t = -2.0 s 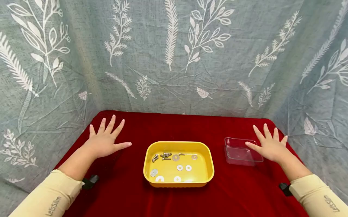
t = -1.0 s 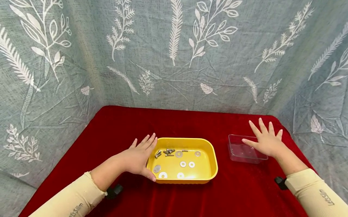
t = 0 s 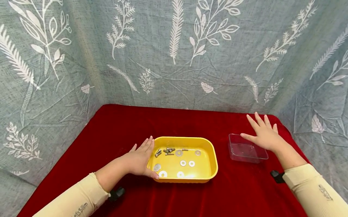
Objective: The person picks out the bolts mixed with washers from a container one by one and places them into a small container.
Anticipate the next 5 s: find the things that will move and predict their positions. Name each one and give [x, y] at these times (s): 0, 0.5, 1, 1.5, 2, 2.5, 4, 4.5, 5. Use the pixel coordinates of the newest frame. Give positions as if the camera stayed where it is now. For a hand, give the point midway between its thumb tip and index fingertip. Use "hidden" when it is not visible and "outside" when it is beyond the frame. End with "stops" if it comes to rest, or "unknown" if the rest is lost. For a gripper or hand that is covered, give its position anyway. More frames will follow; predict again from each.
thin silver bolt: [185, 149] [185, 149] [185, 149] [185, 149] [185, 149] hidden [179, 157] stops
right hand: [235, 124] [214, 115] [190, 123] [176, 134] [174, 138] [173, 148] [171, 157] stops

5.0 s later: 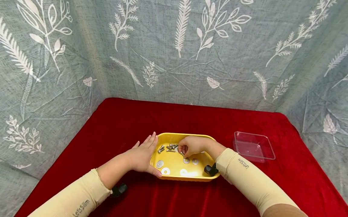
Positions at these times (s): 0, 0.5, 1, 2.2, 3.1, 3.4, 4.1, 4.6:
thin silver bolt: [183, 154] [180, 150] [188, 136] [246, 124] [255, 140] [240, 153] stops
right hand: [176, 154] [174, 150] [181, 137] [236, 125] [248, 136] [248, 136] [228, 123] [199, 126]

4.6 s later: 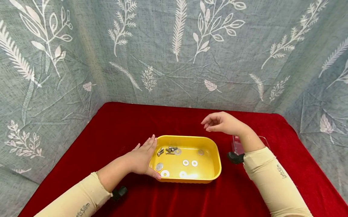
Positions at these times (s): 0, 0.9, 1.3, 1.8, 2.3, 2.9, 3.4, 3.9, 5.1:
long silver bolt: [170, 154] [170, 154] [170, 154] [170, 154] [167, 162] [167, 163] [167, 164] [167, 164] [173, 145]
right hand: [197, 127] [171, 145] [170, 152] [169, 154] [166, 158] [162, 161] [160, 162] [161, 163] [167, 145]

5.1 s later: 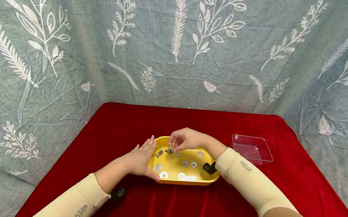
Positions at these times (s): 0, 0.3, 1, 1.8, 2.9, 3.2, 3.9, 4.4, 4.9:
long silver bolt: [172, 146] [181, 140] [205, 134] [241, 134] [238, 154] stops
right hand: [166, 147] [174, 140] [198, 134] [232, 135] [235, 139] [235, 137] [215, 128] [190, 129] [171, 141]

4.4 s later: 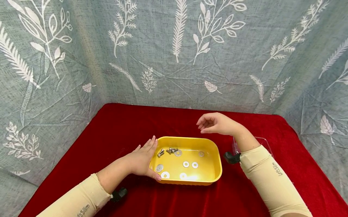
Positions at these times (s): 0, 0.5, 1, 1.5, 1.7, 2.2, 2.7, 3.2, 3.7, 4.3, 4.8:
short thick silver bolt: [175, 149] [175, 149] [175, 149] [176, 155] [176, 158] [174, 158] [174, 157] [174, 159] [172, 156] [177, 145] [189, 136]
right hand: [192, 129] [173, 141] [168, 150] [172, 156] [172, 157] [171, 158] [167, 158] [168, 160] [166, 156] [171, 146] [182, 137]

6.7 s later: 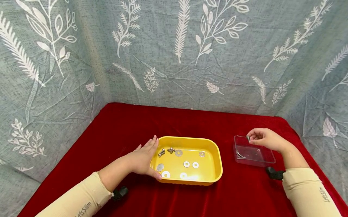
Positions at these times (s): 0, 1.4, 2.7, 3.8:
short thick silver bolt: [249, 138] [238, 147] stops
right hand: [239, 139] [212, 128] [174, 143] [171, 152]

